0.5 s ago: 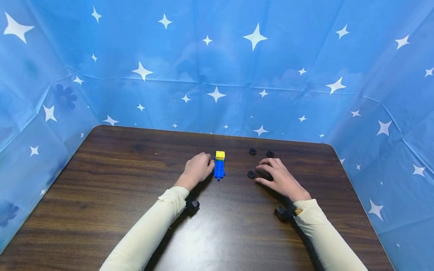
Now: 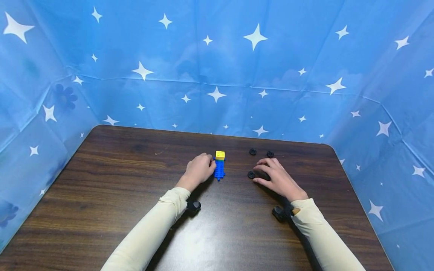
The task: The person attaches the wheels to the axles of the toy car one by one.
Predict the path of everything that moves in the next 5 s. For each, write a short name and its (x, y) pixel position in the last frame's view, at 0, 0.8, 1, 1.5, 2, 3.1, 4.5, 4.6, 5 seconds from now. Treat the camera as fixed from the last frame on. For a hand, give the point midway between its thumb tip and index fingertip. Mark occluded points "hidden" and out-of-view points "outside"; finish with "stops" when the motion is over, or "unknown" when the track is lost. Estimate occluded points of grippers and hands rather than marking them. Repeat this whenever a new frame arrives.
blue toy car with yellow cab: (220, 166) (220, 166) (220, 166) (220, 166) (220, 166) (220, 159) (225, 165) (226, 167) (228, 170)
small black toy wheel: (251, 175) (251, 175) (251, 175) (251, 175) (251, 175) (244, 168) (237, 158) stops
left hand: (208, 164) (210, 163) (212, 163) (214, 160) (216, 159) (215, 161) (220, 164) (222, 165) (224, 167)
right hand: (247, 172) (247, 172) (246, 172) (244, 173) (244, 172) (238, 167) (232, 157) stops

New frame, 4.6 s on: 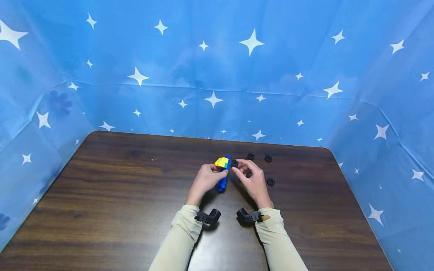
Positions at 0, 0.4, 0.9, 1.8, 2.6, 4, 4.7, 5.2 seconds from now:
small black toy wheel: (234, 164) (234, 165) (234, 167) (232, 167) (234, 167) (228, 164) (226, 163) (225, 163)
right hand: (229, 162) (228, 165) (227, 166) (225, 167) (228, 166) (236, 166) (251, 167) (258, 166)

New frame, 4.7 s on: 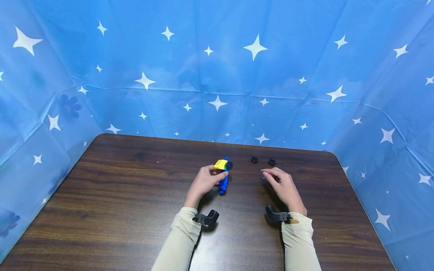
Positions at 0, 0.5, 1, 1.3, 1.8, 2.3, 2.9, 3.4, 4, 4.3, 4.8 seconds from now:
right hand: (254, 169) (262, 169) (267, 170) (268, 171) (269, 172) (270, 175) (269, 179) stops

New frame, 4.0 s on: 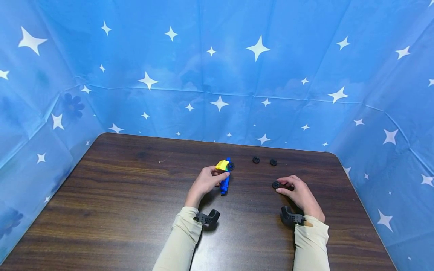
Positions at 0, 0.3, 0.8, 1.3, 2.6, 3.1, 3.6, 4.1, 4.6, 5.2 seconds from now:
small black toy wheel: (275, 184) (275, 185) (274, 183) (272, 183) (262, 180) (256, 180) (251, 181) (247, 182) (242, 182) (238, 184)
right hand: (268, 181) (268, 181) (267, 180) (265, 180) (255, 178) (250, 178) (246, 179) (241, 180) (237, 180) (232, 182)

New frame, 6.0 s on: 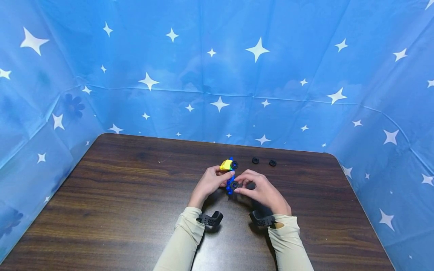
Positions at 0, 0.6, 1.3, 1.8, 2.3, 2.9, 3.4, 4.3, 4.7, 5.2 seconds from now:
small black toy wheel: (234, 166) (234, 166) (232, 165) (231, 163) (230, 162) (229, 161) (228, 160) (225, 163) (229, 163) (234, 161)
small black toy wheel: (235, 185) (233, 184) (230, 183) (231, 183) (232, 181) (231, 180) (229, 179) (228, 182) (230, 182) (240, 176)
right hand: (230, 183) (229, 183) (226, 181) (227, 180) (227, 180) (226, 179) (224, 178) (223, 180) (225, 180) (233, 174)

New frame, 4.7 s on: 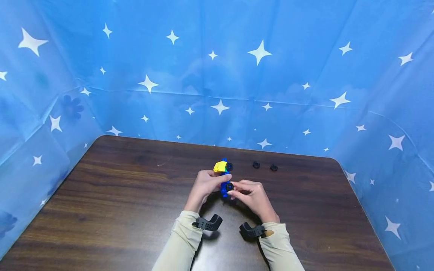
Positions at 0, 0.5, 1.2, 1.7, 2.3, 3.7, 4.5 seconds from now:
blue toy car with yellow cab: (224, 178) (231, 176) (234, 190) (235, 192) (230, 186) (224, 180) (223, 181)
small black toy wheel: (230, 187) (241, 181) (242, 186) (242, 186) (235, 174) (225, 167) (224, 168)
left hand: (222, 174) (217, 174) (229, 186) (231, 189) (228, 183) (221, 176) (220, 177)
right hand: (225, 184) (234, 178) (237, 183) (238, 183) (255, 175) (270, 168) (267, 167)

